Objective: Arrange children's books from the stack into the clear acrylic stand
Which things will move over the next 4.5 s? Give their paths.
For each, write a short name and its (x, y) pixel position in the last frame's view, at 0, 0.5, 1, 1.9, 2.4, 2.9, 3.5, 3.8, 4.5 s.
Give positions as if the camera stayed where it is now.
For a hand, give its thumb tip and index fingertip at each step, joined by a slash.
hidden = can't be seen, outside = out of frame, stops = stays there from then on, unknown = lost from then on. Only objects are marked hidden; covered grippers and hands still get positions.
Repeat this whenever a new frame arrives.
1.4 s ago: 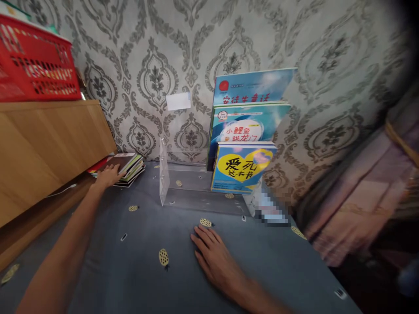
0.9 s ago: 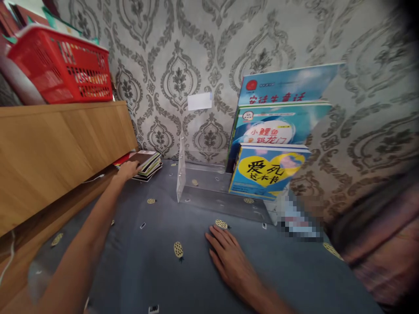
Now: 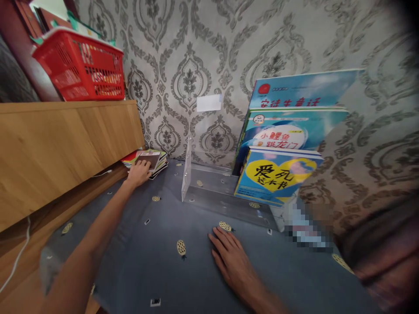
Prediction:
dark brown book with white barcode label: (145, 162) (145, 168) (146, 188) (163, 222) (208, 247) (208, 246) (205, 250) (205, 252) (209, 267)
left hand: (149, 171)/(149, 165) (147, 182)/(150, 170) (152, 203)/(152, 191) (155, 204)/(152, 201) (183, 225)/(179, 224) (181, 227)/(183, 221) (182, 227)/(187, 218) (183, 227)/(189, 219) (206, 229)/(213, 231)
right hand: (214, 250)/(206, 236) (213, 249)/(205, 235) (213, 249)/(205, 236) (212, 248)/(205, 234) (214, 254)/(204, 248) (193, 257)/(185, 239) (204, 245)/(207, 226) (219, 251)/(218, 232) (238, 262)/(228, 255)

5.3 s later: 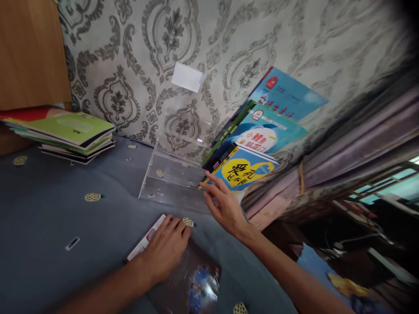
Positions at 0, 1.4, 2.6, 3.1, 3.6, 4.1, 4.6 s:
dark brown book with white barcode label: (177, 270) (179, 286) (212, 278) (209, 278) (206, 271) (207, 268) (210, 266)
left hand: (179, 238)/(188, 234) (162, 245)/(173, 232) (198, 237)/(204, 232) (198, 237)/(204, 231) (195, 238)/(200, 230) (198, 240)/(204, 231) (193, 238)/(201, 228)
right hand: (205, 192)/(196, 185) (187, 295)/(179, 264) (213, 254)/(202, 238) (210, 254)/(205, 231) (213, 246)/(209, 226) (217, 244)/(210, 227) (222, 244)/(213, 229)

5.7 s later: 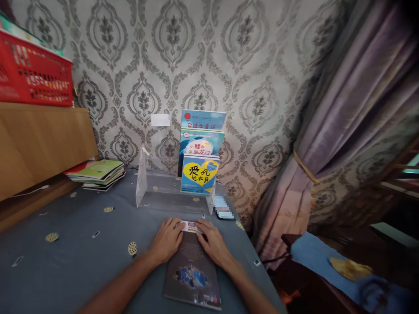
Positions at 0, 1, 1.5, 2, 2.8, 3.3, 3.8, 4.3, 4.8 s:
left hand: (180, 231)/(187, 226) (181, 233)/(185, 226) (181, 233)/(186, 226) (180, 233)/(186, 226) (179, 233)/(185, 225) (180, 250)/(185, 230) (178, 271)/(184, 246) (175, 271)/(184, 262) (181, 304)/(183, 262)
right hand: (198, 232)/(193, 224) (197, 229)/(194, 224) (197, 241)/(195, 225) (199, 250)/(195, 231) (198, 304)/(198, 258) (197, 307)/(199, 258) (196, 303)/(198, 257) (198, 265)/(196, 246) (198, 241)/(195, 228)

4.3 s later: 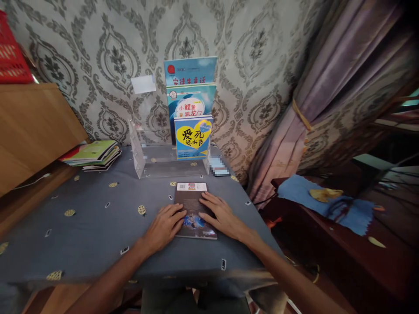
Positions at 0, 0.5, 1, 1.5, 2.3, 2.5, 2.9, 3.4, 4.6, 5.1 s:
dark brown book with white barcode label: (194, 208) (193, 208) (194, 209) (193, 208) (202, 214) (202, 216) (202, 217) (201, 217) (198, 215) (191, 215)
left hand: (182, 220)/(188, 213) (189, 239)/(188, 213) (189, 237)/(189, 213) (189, 238)/(189, 213) (172, 219)/(176, 210) (173, 216)/(176, 208) (175, 219)/(177, 209) (177, 221)/(177, 208) (176, 231)/(179, 212) (163, 202)/(172, 198)
right hand: (200, 213)/(198, 200) (199, 197)/(196, 187) (201, 201)/(197, 191) (209, 225)/(202, 210) (196, 256)/(190, 238) (189, 243)/(183, 233) (181, 213)/(174, 204) (192, 236)/(181, 227) (209, 215)/(208, 202) (208, 232)/(205, 222)

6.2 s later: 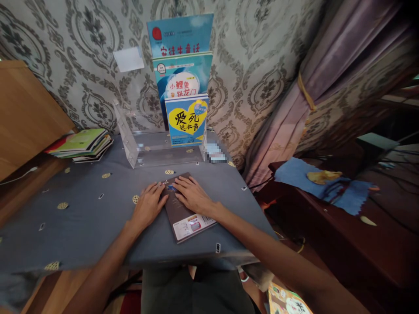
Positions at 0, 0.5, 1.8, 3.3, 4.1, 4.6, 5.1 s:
left hand: (165, 195)/(166, 186) (165, 195)/(166, 186) (167, 207)/(168, 202) (168, 211)/(170, 199) (168, 195)/(167, 191) (172, 194)/(169, 196) (181, 189)/(183, 182)
right hand: (175, 194)/(170, 186) (179, 221)/(168, 213) (181, 219)/(172, 211) (191, 236)/(185, 212) (213, 224)/(198, 215) (198, 203)/(194, 194) (193, 211)/(191, 195)

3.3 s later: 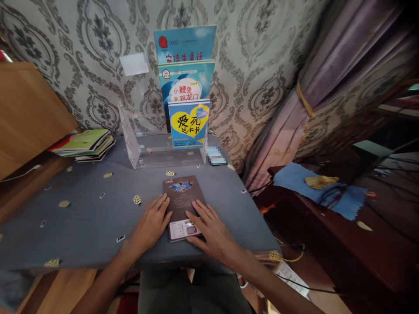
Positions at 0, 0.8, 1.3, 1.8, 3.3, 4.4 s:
dark brown book with white barcode label: (185, 206) (187, 204) (191, 200) (192, 200) (196, 210) (195, 207)
left hand: (169, 211)/(171, 199) (169, 196)/(168, 191) (173, 194)/(170, 196) (182, 191)/(184, 183) (188, 196)/(177, 202) (186, 196)/(187, 186)
right hand: (190, 237)/(185, 213) (213, 226)/(198, 216) (198, 205)/(195, 195) (193, 212)/(192, 197) (212, 199)/(203, 191) (206, 232)/(193, 219)

